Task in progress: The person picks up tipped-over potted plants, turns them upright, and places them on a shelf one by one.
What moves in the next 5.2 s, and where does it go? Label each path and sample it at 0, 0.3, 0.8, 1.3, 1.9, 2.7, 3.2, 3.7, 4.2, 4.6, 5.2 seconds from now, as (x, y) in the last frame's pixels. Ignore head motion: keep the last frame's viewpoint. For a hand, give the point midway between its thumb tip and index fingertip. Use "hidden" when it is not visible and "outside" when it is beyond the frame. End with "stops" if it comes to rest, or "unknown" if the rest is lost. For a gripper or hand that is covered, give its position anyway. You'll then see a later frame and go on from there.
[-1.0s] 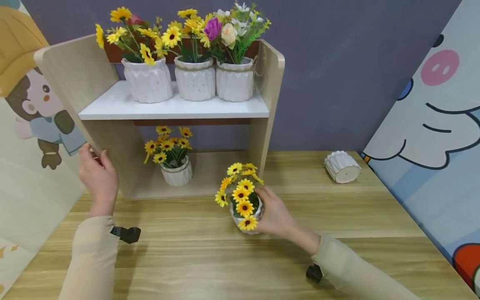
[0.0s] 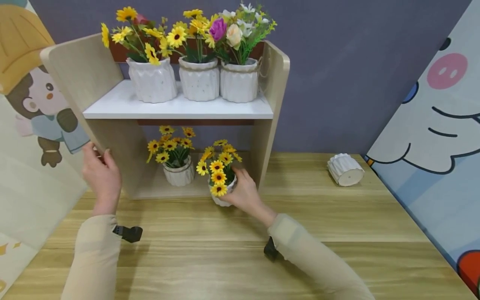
white pot with yellow sunflowers: (220, 177) (217, 172) (209, 164) (202, 160) stops
right hand: (225, 182) (221, 177) (212, 169) (204, 162) (201, 161) (211, 167) (221, 175) (232, 182) (261, 186) (293, 176) (331, 162)

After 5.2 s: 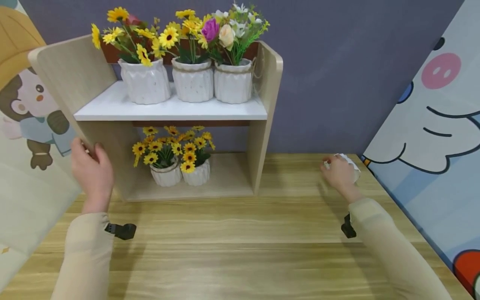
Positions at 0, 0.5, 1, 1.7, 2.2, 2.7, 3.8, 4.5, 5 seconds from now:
white pot with red succulent: (344, 167) (339, 169) (338, 167) (338, 169) (337, 171) (340, 175) (342, 184) (341, 185) (337, 189)
right hand: (327, 162) (340, 160) (336, 161) (334, 164) (333, 172) (343, 174) (355, 180) (350, 175) (345, 179)

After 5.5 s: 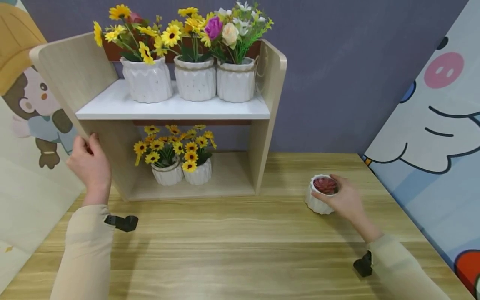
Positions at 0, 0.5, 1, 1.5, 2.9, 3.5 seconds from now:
white pot with red succulent: (323, 194) (299, 199) (276, 204) (251, 204) (228, 178) (228, 168)
right hand: (327, 184) (300, 190) (274, 198) (248, 196) (226, 168) (228, 157)

